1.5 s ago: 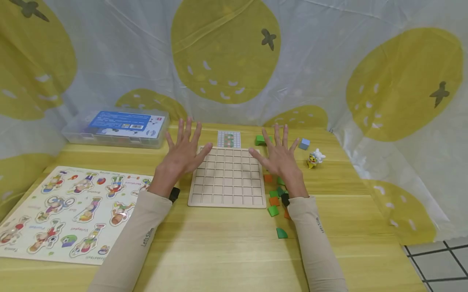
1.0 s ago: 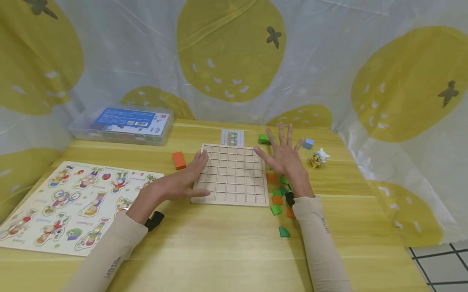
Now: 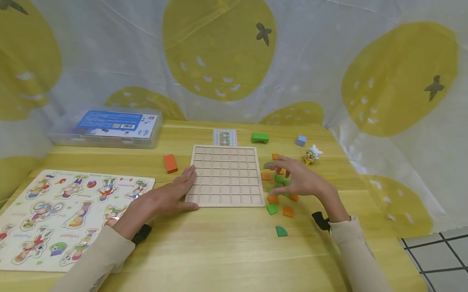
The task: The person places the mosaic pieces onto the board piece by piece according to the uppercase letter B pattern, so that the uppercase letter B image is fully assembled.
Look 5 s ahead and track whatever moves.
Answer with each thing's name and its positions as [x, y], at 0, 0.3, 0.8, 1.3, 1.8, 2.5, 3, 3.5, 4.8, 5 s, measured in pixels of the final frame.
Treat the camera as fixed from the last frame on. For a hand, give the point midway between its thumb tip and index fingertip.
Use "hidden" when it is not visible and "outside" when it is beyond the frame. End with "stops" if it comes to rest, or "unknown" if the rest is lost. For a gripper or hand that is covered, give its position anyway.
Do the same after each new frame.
orange square tile: [276, 157] [276, 157] [276, 157] [276, 156] [266, 150] [217, 156] stops
right hand: [264, 180] [274, 176] [273, 154] [272, 157] [261, 150] [213, 155] [212, 156] [253, 154] [272, 165] [270, 164]

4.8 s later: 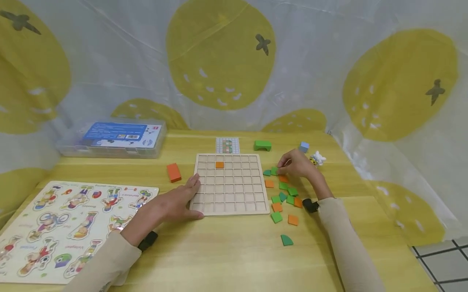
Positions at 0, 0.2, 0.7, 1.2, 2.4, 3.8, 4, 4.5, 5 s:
light green square tile: [275, 171] [274, 170] [236, 163] [227, 165] stops
dark green quarter-circle tile: [267, 173] [267, 173] [267, 173] hidden [266, 173] [242, 161] [240, 162] [236, 165] [237, 166]
right hand: [274, 172] [272, 170] [233, 160] [223, 162] [262, 174] [240, 159] [237, 160] [234, 164] [240, 163]

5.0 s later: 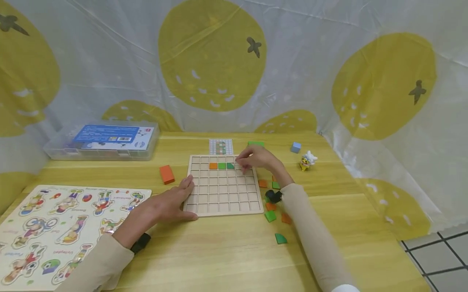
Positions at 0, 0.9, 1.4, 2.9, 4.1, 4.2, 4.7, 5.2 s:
light green square tile: [270, 216] [270, 217] [251, 197] [213, 173] stops
right hand: [233, 163] [267, 218] [245, 195] [224, 170] [273, 178] [273, 179] [274, 182] [272, 178]

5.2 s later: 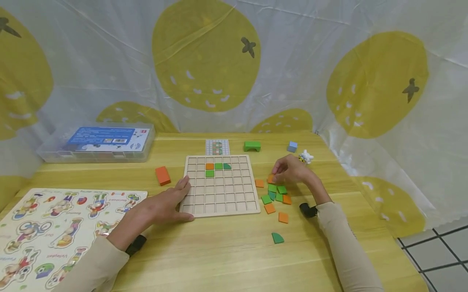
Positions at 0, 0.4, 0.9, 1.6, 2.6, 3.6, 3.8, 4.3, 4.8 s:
orange square tile: [271, 178] [233, 173] [227, 172] stops
orange square tile: [259, 184] [259, 184] [259, 184] [259, 184] [259, 182] [210, 181] stops
right hand: [268, 178] [229, 169] [225, 169] [240, 167] [257, 184] [206, 178] [206, 179] [210, 176] [252, 181]

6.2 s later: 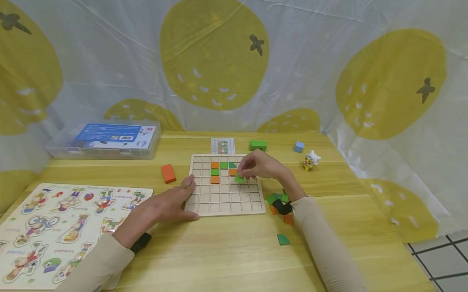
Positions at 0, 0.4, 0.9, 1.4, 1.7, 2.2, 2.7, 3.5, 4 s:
light green square tile: [241, 179] [226, 179] stops
dark green quarter-circle tile: [278, 196] [278, 196] [278, 196] [278, 196] [278, 196] [278, 196] [279, 197] [259, 182] [233, 179]
right hand: [236, 176] [222, 177] [219, 176] [217, 177] [216, 177] [251, 182] [276, 195] [254, 183] [228, 177]

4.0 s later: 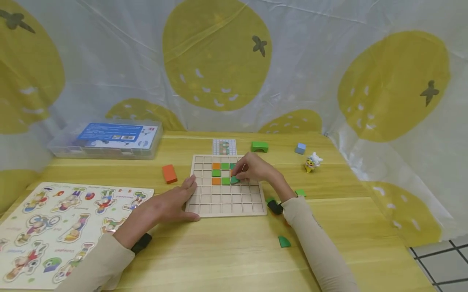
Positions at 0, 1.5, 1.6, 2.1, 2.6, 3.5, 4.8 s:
light green square tile: [296, 195] [296, 195] [296, 195] [296, 195] [304, 194] [263, 186] [216, 189]
right hand: [230, 177] [242, 180] [249, 182] [281, 193] [295, 194] [257, 187] [219, 183]

